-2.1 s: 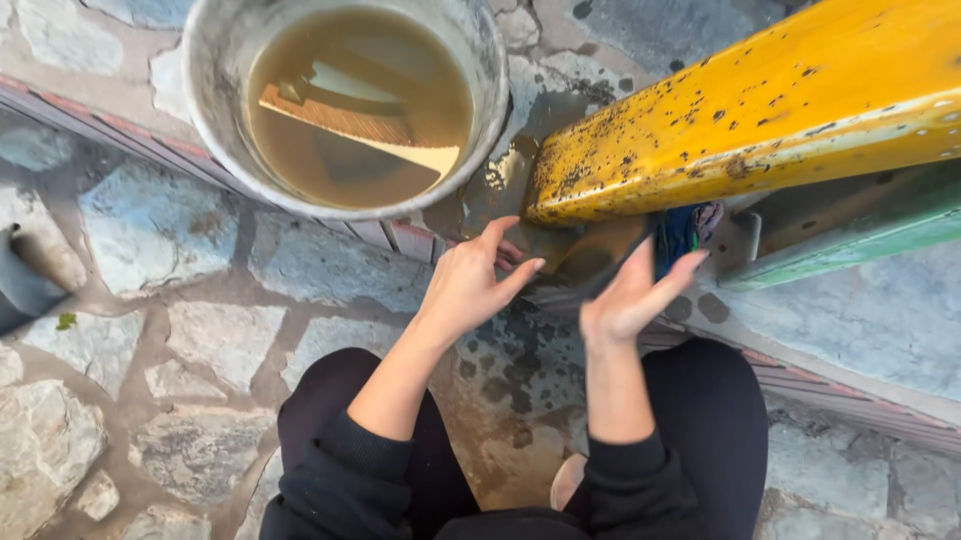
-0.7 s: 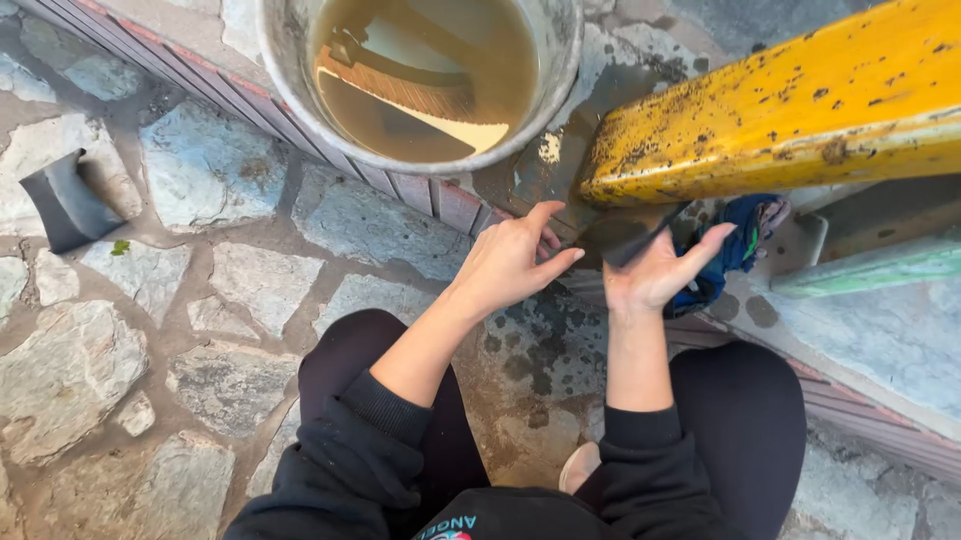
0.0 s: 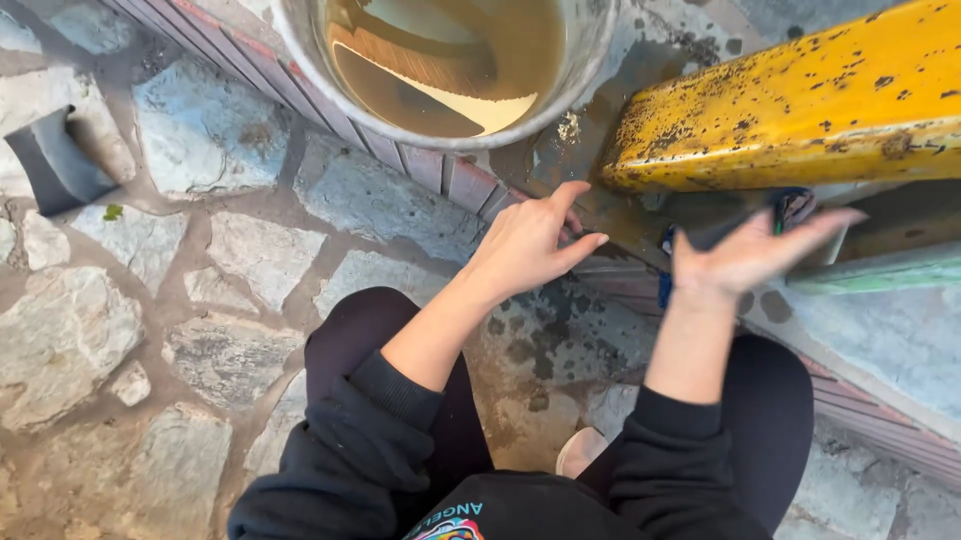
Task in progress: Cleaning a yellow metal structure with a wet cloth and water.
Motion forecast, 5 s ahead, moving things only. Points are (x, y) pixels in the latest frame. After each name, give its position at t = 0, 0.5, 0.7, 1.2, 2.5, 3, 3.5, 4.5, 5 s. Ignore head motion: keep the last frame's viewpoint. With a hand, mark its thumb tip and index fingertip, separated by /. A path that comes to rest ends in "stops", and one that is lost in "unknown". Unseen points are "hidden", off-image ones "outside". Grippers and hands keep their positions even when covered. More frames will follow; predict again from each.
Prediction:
dark wet sandpaper sheet: (721, 219) (724, 219) (732, 204) (809, 212) (861, 220) (689, 218) (687, 217) (686, 219) (835, 209)
left hand: (601, 233)/(587, 183) (608, 230)/(594, 180) (607, 235)/(594, 183) (608, 226)/(594, 175) (618, 238)/(609, 184) (607, 236)/(594, 185) (599, 245)/(587, 194) (594, 240)/(583, 190) (608, 241)/(600, 186)
right hand: (835, 229)/(834, 199) (843, 247)/(809, 158) (835, 241)/(859, 198) (945, 265)/(901, 170) outside (819, 215)/(780, 183) (796, 218)/(743, 152) (818, 230)/(765, 157) outside

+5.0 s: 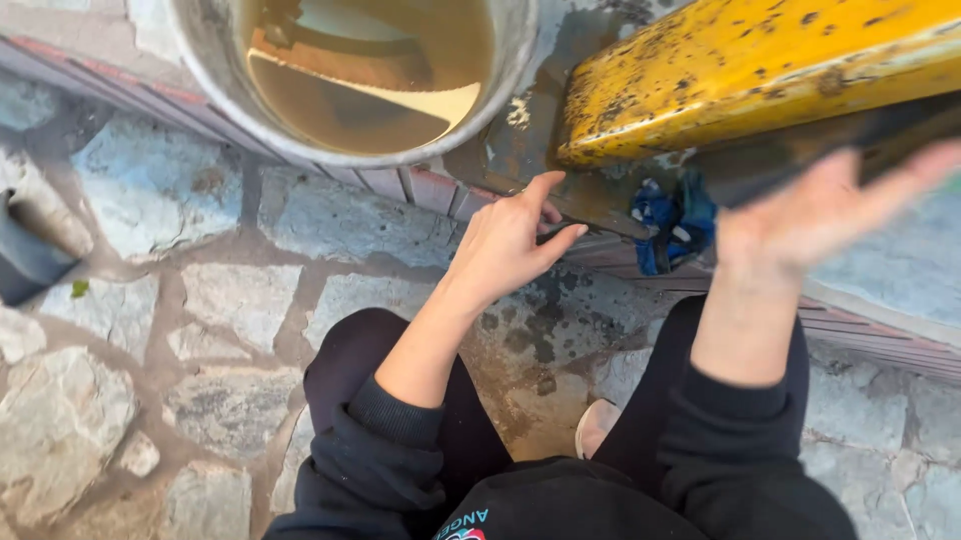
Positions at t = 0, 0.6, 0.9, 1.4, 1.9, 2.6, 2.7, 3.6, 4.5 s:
dark wet sandpaper sheet: (788, 160) (946, 136) (931, 142) (650, 211) outside outside outside outside (860, 166)
left hand: (578, 229)/(561, 176) (588, 233)/(573, 175) (586, 234)/(571, 176) (539, 231)/(515, 215) (551, 262)/(529, 242) (549, 262)/(527, 247) (550, 261)/(526, 249) (559, 264)/(537, 237) (551, 254)/(530, 240)
right hand: (954, 192)/(924, 80) outside outside (763, 155)/(700, 126) (389, 31)/outside outside outside outside (942, 234)/(908, 148)

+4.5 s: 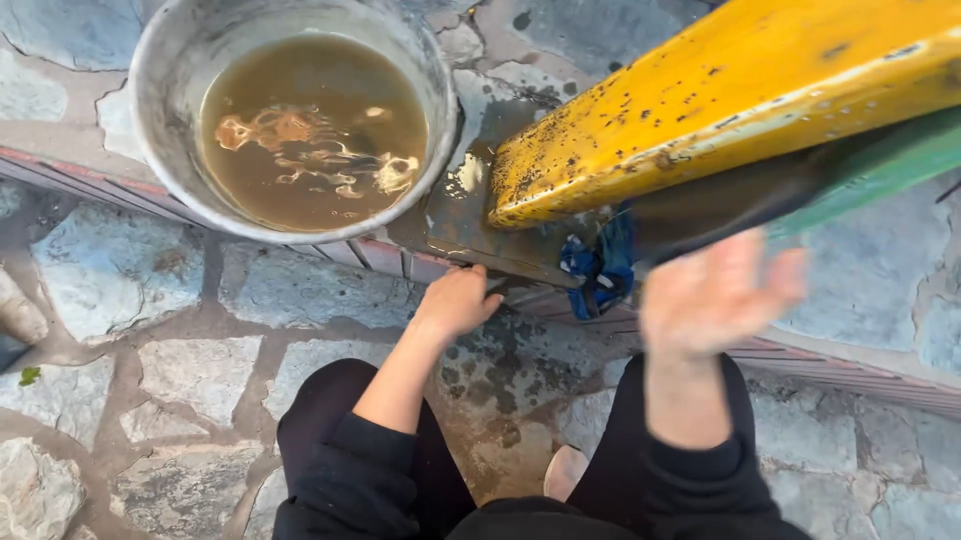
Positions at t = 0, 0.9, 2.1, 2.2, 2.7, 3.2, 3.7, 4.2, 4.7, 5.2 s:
dark wet sandpaper sheet: (721, 210) (642, 231) (555, 249) (523, 252) (618, 228) (673, 227) (703, 227) (839, 186) (687, 225) (627, 253)
left hand: (499, 301)/(481, 290) (509, 298)/(485, 287) (505, 282)/(479, 282) (510, 277)/(481, 277) (487, 280)/(462, 276) (474, 266)/(459, 273) (464, 273)/(448, 280) (493, 292)/(455, 287) (514, 295)/(470, 287) (516, 295)/(473, 286)
right hand: (785, 259)/(754, 195) (733, 229)/(683, 180) (582, 268)/(560, 239) (552, 271)/(539, 248) (611, 238)/(605, 204) (676, 238)/(671, 184) (698, 255)/(698, 193) (771, 250)/(822, 154) (678, 250)/(685, 199) (700, 268)/(670, 217)

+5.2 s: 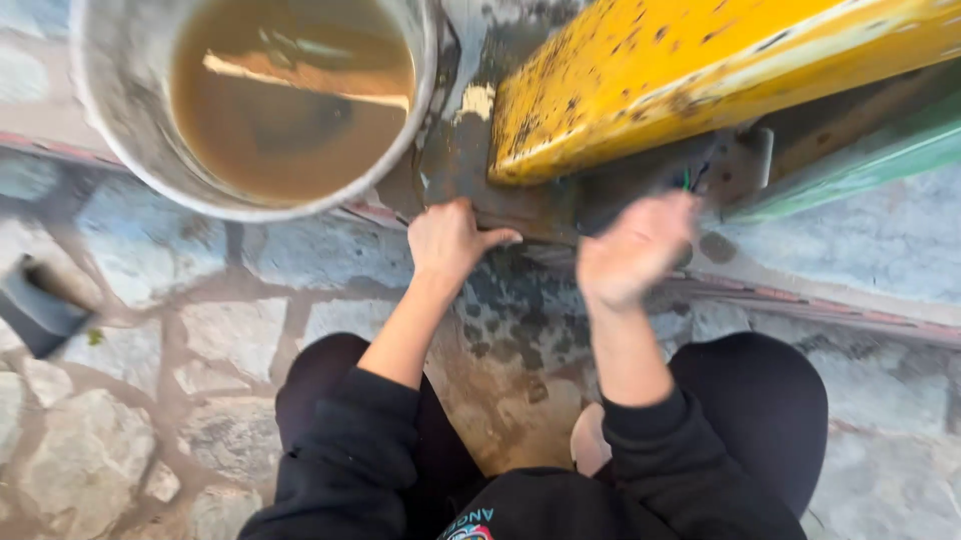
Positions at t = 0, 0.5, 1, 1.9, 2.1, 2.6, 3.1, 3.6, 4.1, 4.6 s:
dark wet sandpaper sheet: (631, 192) (595, 196) (541, 204) (593, 176) (602, 176) (611, 171) (610, 171) (592, 186) (643, 136) (614, 167)
left hand: (514, 242)/(466, 233) (518, 239)/(468, 228) (514, 229)/(463, 222) (455, 216)/(438, 222) (449, 221)/(435, 229) (439, 236)/(424, 243) (447, 232)/(435, 241) (453, 227)/(437, 233) stops
right hand: (724, 209)/(689, 141) (674, 181)/(641, 129) (581, 214)/(572, 177) (570, 196)/(593, 145) (591, 201)/(602, 147) (596, 202)/(608, 138) (585, 208)/(607, 141) (581, 191)/(584, 153) (621, 174)/(635, 102) (595, 198)/(608, 147)

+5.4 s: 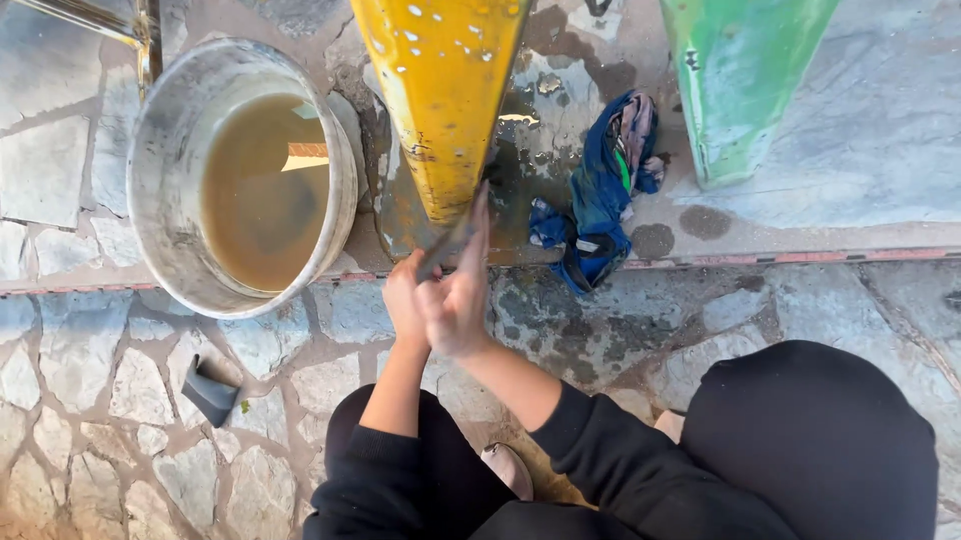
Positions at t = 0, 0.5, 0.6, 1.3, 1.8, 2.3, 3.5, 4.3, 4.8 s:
dark wet sandpaper sheet: (453, 240) (492, 197) (484, 201) (487, 196) (482, 199) (467, 240) (501, 216) (492, 232) (615, 109)
left hand: (452, 270)/(430, 279) (461, 272)/(434, 282) (458, 274)/(431, 283) (450, 280)/(431, 287) (454, 276)/(438, 282) (447, 270)/(441, 281) (485, 266)/(442, 270) (494, 261)/(452, 257) (502, 257)/(452, 260)
right hand: (423, 276)/(477, 199) (462, 231)/(479, 152) (467, 223)/(473, 176) (480, 216)/(475, 188) (482, 220)/(478, 181) (432, 267)/(481, 200) (535, 214)/(544, 193) (523, 222)/(521, 187) (665, 153)/outside

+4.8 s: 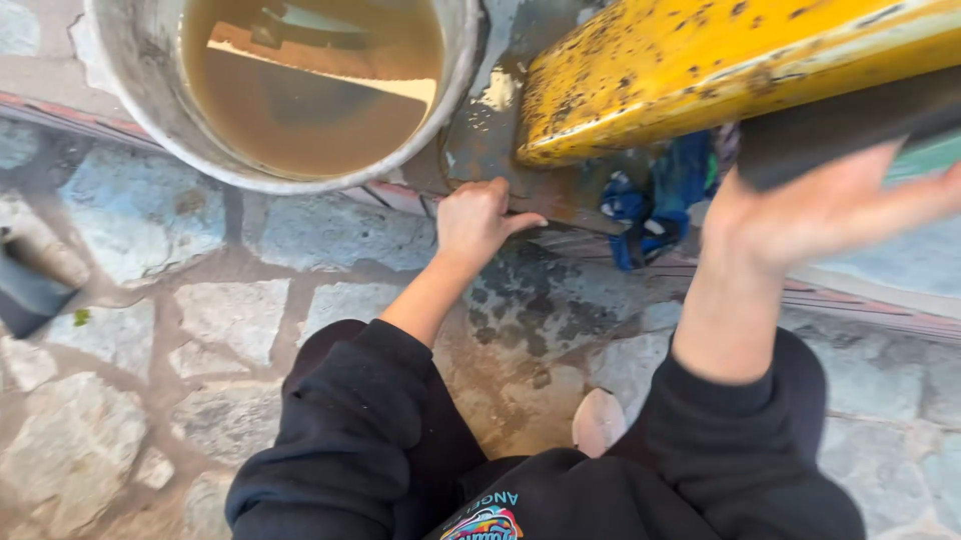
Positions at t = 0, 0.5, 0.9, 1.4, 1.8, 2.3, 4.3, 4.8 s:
dark wet sandpaper sheet: (833, 132) (759, 113) (586, 179) (590, 165) (600, 138) (584, 159) outside (755, 310)
left hand: (544, 224)/(493, 211) (547, 231)/(523, 199) (531, 227)/(523, 194) (503, 192)/(508, 169) (501, 219)/(499, 181) (496, 163)/(502, 151) unknown
right hand: (938, 188)/(944, 79) (636, 185)/(805, 91) (587, 241)/(571, 176) (624, 252)/(577, 175) (639, 233)/(574, 162) (621, 254)/(562, 178) (752, 124)/outside (733, 357)/(758, 307)

